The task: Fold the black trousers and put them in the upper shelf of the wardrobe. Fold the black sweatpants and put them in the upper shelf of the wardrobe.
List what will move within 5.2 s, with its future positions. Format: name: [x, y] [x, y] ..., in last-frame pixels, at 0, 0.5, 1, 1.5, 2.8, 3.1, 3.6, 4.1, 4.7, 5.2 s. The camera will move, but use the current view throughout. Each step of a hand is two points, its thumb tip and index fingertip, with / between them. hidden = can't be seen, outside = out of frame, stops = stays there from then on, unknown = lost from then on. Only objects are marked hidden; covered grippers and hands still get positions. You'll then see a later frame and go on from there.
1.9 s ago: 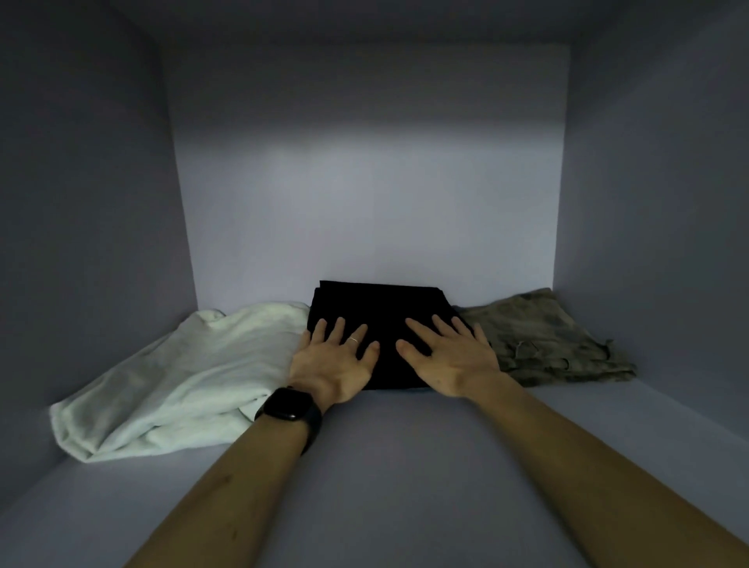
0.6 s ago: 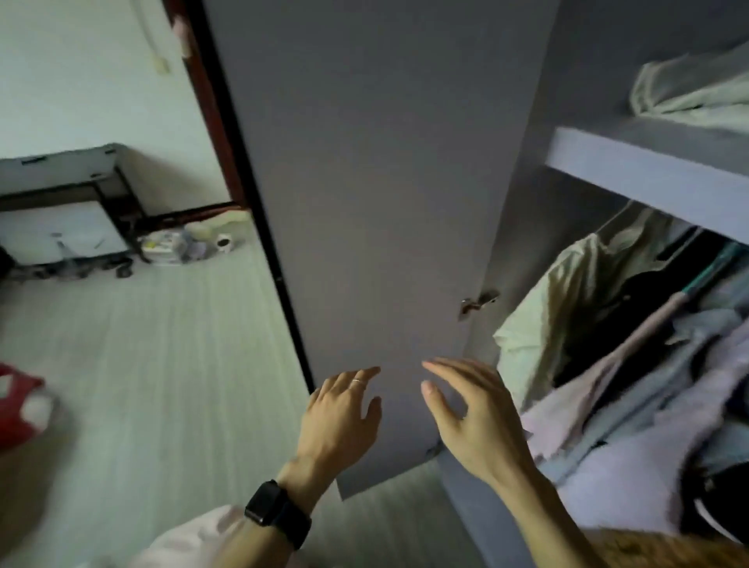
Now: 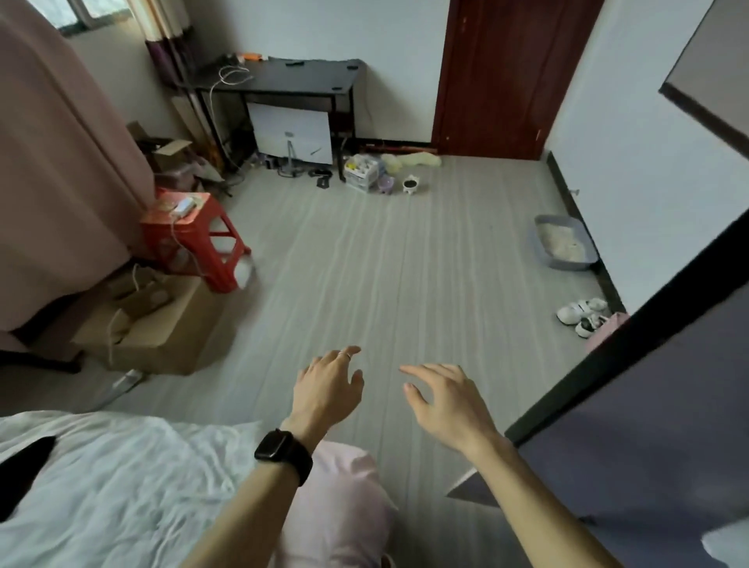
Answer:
black trousers with white tag: [21, 471] [21, 471] [21, 471] [21, 471] [21, 471] [21, 471] outside outside outside outside
left hand: [358, 371]/[356, 344] [272, 289]/[267, 271] [200, 227]/[187, 223] [92, 272]/[72, 278] outside outside outside outside outside outside
right hand: [406, 384]/[400, 367] [324, 275]/[322, 272] [247, 196]/[240, 197] [137, 215]/[123, 218] outside outside outside outside outside outside

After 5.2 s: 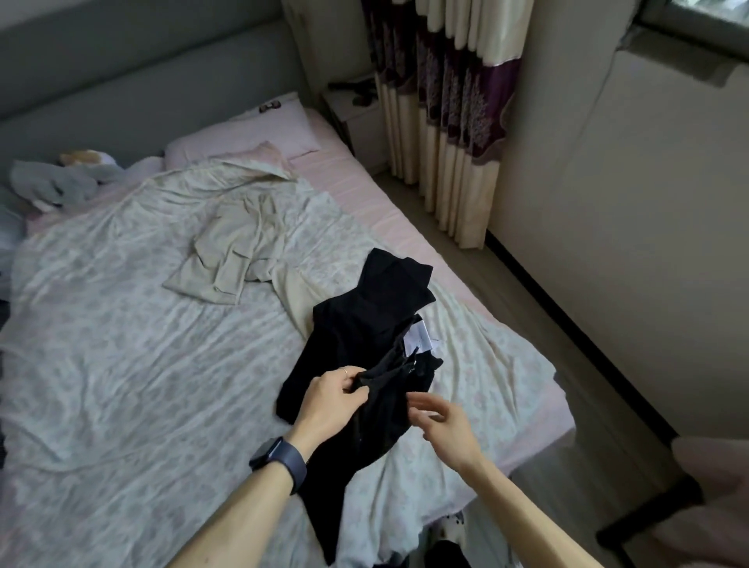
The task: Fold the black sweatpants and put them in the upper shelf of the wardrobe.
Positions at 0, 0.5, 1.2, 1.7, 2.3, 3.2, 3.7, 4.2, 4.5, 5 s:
black trousers with white tag: [374, 416] [314, 417] outside outside hidden hidden outside outside [55, 495] [144, 483]
left hand: [366, 392]/[369, 377] [208, 441]/[221, 420] outside unknown
right hand: [411, 410]/[405, 395] [376, 356]/[360, 293] outside outside unknown

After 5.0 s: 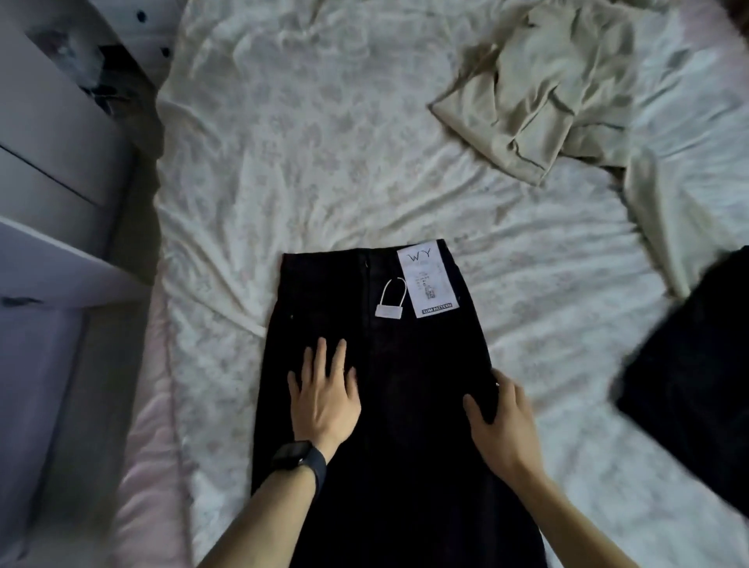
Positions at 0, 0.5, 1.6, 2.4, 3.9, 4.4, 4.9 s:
black trousers with white tag: [386, 422] [407, 430] [394, 356] [403, 399] [413, 462] [409, 451] [408, 450]
left hand: [352, 369]/[341, 338] [381, 456]/[359, 409] [291, 242]/[285, 238] [330, 415]/[319, 376] outside outside outside
right hand: [468, 394]/[490, 370] [543, 518]/[548, 523] [472, 229]/[473, 225] [513, 463]/[528, 425] outside outside outside

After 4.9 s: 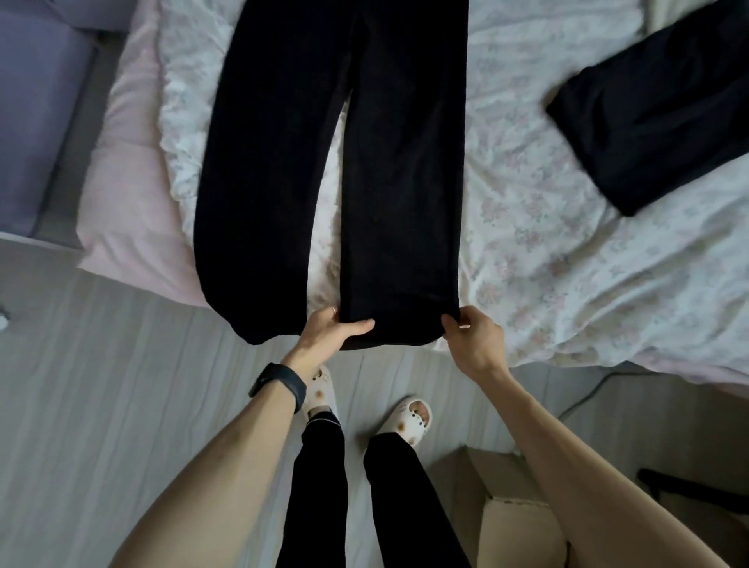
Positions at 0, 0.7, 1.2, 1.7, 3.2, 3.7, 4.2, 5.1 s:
black trousers with white tag: [357, 117] [358, 111] [358, 111] [355, 120] [295, 112] [296, 107] [315, 90] [294, 63]
left hand: [375, 321]/[367, 309] [362, 350]/[354, 335] [462, 295]/[420, 286] [437, 353]/[425, 325] [212, 307]/[216, 313] [210, 236]/[211, 228] [263, 96]/[261, 96] [240, 60]/[231, 61]
right hand: [449, 315]/[449, 323] [456, 339]/[462, 334] [470, 203]/[476, 202] [459, 190]/[463, 184] [229, 216]/[253, 188] [245, 223]/[257, 193] outside/[338, 31] [289, 4]/[304, 2]

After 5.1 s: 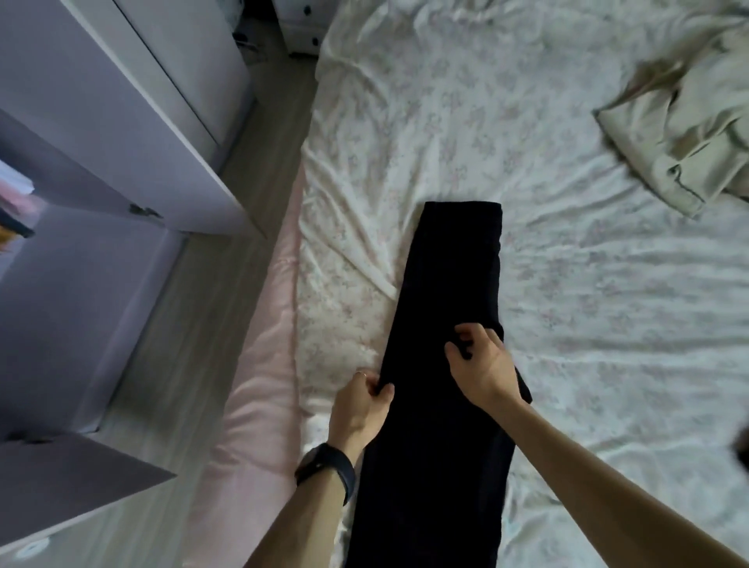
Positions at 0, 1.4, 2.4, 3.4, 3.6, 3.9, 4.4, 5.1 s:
black trousers with white tag: [442, 381] [460, 347] [468, 386] [448, 396] [444, 425] [442, 427] [430, 487] outside
left hand: [391, 385]/[383, 387] [457, 308]/[461, 275] [473, 363]/[467, 330] [369, 565]/[353, 544] outside outside outside outside
right hand: [449, 341]/[457, 326] [543, 337]/[537, 342] [561, 368]/[548, 382] outside outside outside outside outside

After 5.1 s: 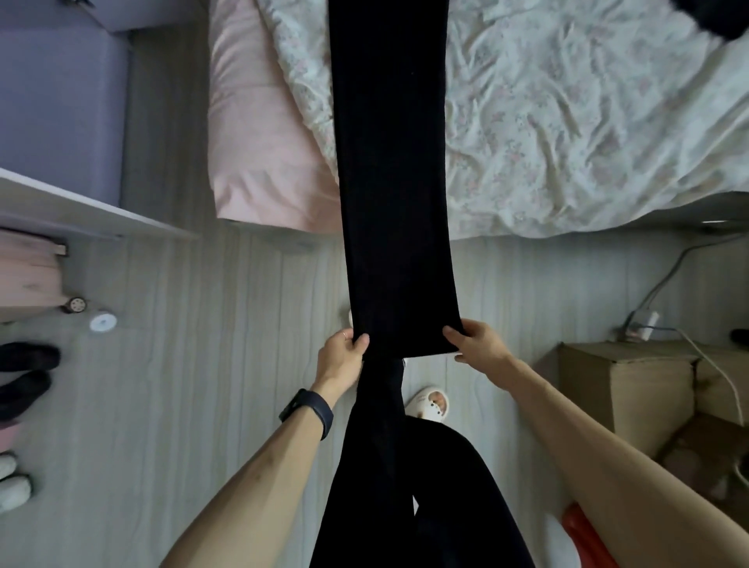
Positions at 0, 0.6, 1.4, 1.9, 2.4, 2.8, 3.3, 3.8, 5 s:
black trousers with white tag: [392, 141] [393, 176] [388, 169] [358, 162] [396, 268] [426, 285] [432, 280] [392, 86] [388, 12]
left hand: [366, 335]/[366, 340] [360, 349]/[355, 351] [335, 367]/[327, 368] [286, 408]/[314, 412] outside/[340, 545] [311, 562]/[319, 537] outside/[355, 545] [303, 111]/[314, 102] outside
right hand: [445, 327]/[439, 326] [439, 346]/[442, 350] [449, 358]/[457, 364] [491, 403]/[476, 395] [509, 511]/[497, 514] [528, 567]/[539, 538] outside/[499, 550] [507, 133]/[507, 126] outside

